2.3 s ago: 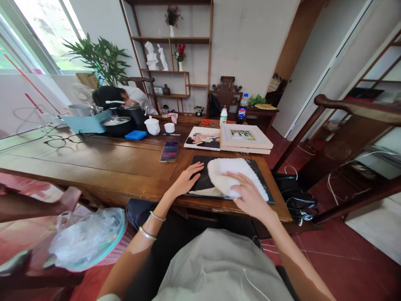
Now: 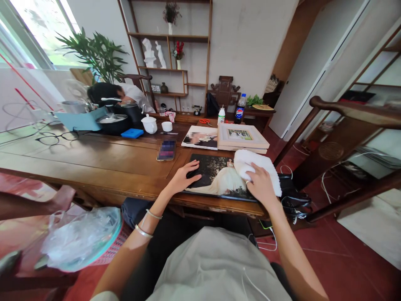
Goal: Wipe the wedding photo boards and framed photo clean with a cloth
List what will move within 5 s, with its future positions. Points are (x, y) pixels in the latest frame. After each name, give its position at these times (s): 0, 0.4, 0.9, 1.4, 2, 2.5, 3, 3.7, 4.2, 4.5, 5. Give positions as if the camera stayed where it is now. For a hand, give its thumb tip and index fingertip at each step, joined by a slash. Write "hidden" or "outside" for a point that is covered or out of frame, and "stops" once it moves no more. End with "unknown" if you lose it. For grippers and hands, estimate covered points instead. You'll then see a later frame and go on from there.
white fluffy cloth: (257, 170) (232, 172) (228, 177) (253, 171) (231, 181) (221, 169) (213, 157) (228, 160) (239, 165) (227, 167) (234, 159)
left hand: (202, 176)/(202, 166) (201, 176)/(202, 165) (199, 171)/(202, 166) stops
right hand: (249, 181)/(242, 175) (236, 191)/(224, 190) (227, 198)/(216, 195) (242, 183)/(235, 177) (218, 200)/(211, 194) (211, 181)/(205, 176) (209, 168)/(203, 165) (223, 174)/(213, 169) (237, 178)/(227, 176) (229, 183)/(217, 181) (232, 174)/(222, 171)

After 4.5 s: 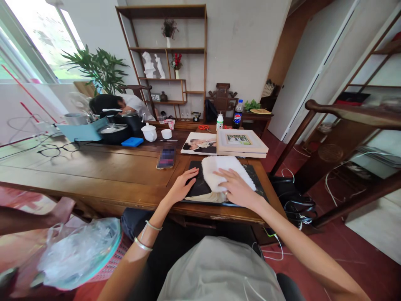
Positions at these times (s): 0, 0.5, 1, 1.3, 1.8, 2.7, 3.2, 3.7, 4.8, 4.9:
white fluffy cloth: (226, 173) (233, 165) (235, 165) (221, 187) (230, 170) (228, 186) (243, 166) (241, 171) (238, 171) (232, 180)
right hand: (228, 190)/(217, 188) (231, 180)/(222, 178) (232, 178)/(225, 177) (225, 209)/(215, 207) (224, 186)/(218, 182) (231, 209)/(220, 206) (240, 178)/(236, 177) (241, 184)/(236, 186) (230, 183)/(224, 180) (224, 197)/(218, 193)

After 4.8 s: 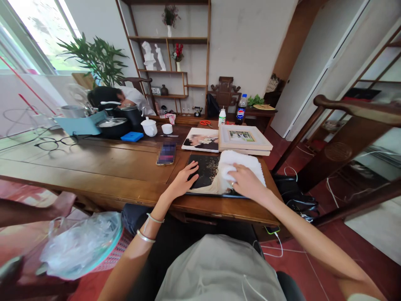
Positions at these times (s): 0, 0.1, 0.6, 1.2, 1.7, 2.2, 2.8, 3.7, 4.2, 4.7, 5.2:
white fluffy cloth: (241, 169) (235, 178) (236, 167) (225, 158) (219, 182) (213, 189) (207, 155) (241, 172) (242, 185) (247, 165) (241, 167)
right hand: (232, 181)/(227, 178) (226, 196)/(220, 192) (223, 179)/(217, 174) (218, 166)/(215, 164) (207, 201)/(203, 196) (203, 206)/(200, 204) (206, 161)/(200, 162) (239, 186)/(233, 183) (246, 206)/(235, 205) (247, 179)/(238, 174) (242, 183)/(232, 179)

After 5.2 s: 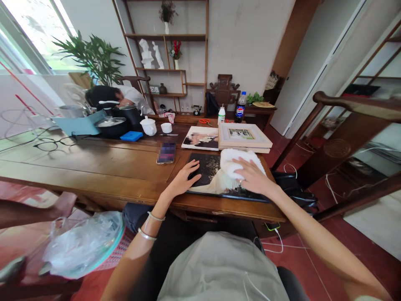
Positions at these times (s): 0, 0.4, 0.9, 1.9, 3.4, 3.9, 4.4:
white fluffy cloth: (242, 165) (245, 178) (245, 158) (245, 161) (230, 159) (224, 166) (224, 172)
left hand: (201, 175)/(202, 165) (201, 174)/(202, 165) (201, 175)/(203, 165) (195, 170)/(202, 165) stops
right hand: (243, 180)/(233, 176) (244, 200)/(232, 193) (244, 171)/(236, 168) (242, 175)/(236, 175) (224, 172)/(218, 170) (223, 182)/(213, 181) (219, 191)/(211, 189)

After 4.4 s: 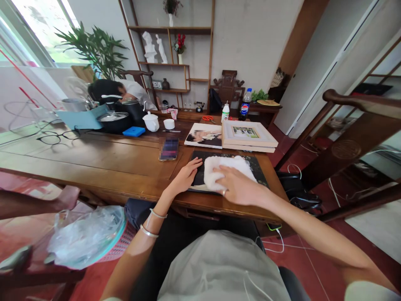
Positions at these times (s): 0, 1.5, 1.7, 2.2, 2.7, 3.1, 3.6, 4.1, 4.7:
white fluffy cloth: (228, 171) (219, 182) (228, 166) (211, 151) (248, 160) (244, 183) (260, 161) (253, 173) (254, 187)
right hand: (223, 191)/(215, 189) (208, 204)/(203, 197) (221, 183)/(215, 177) (209, 157)/(201, 154) (247, 170)/(243, 168) (253, 204)/(241, 205) (259, 173)/(251, 170) (253, 190)/(247, 190) (260, 208)/(255, 213)

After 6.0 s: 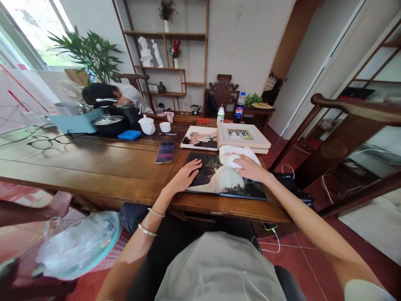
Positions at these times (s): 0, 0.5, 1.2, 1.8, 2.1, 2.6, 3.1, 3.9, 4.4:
white fluffy cloth: (239, 158) (241, 188) (231, 176) (224, 158) (220, 185) (214, 188) (212, 157) (245, 159) (245, 180)
right hand: (237, 170)/(232, 168) (247, 209)/(237, 210) (230, 195)/(220, 192) (218, 170)/(211, 167) (210, 206)/(204, 198) (197, 206)/(195, 200) (203, 155)/(198, 155) (244, 167)/(240, 163) (247, 203)/(245, 205)

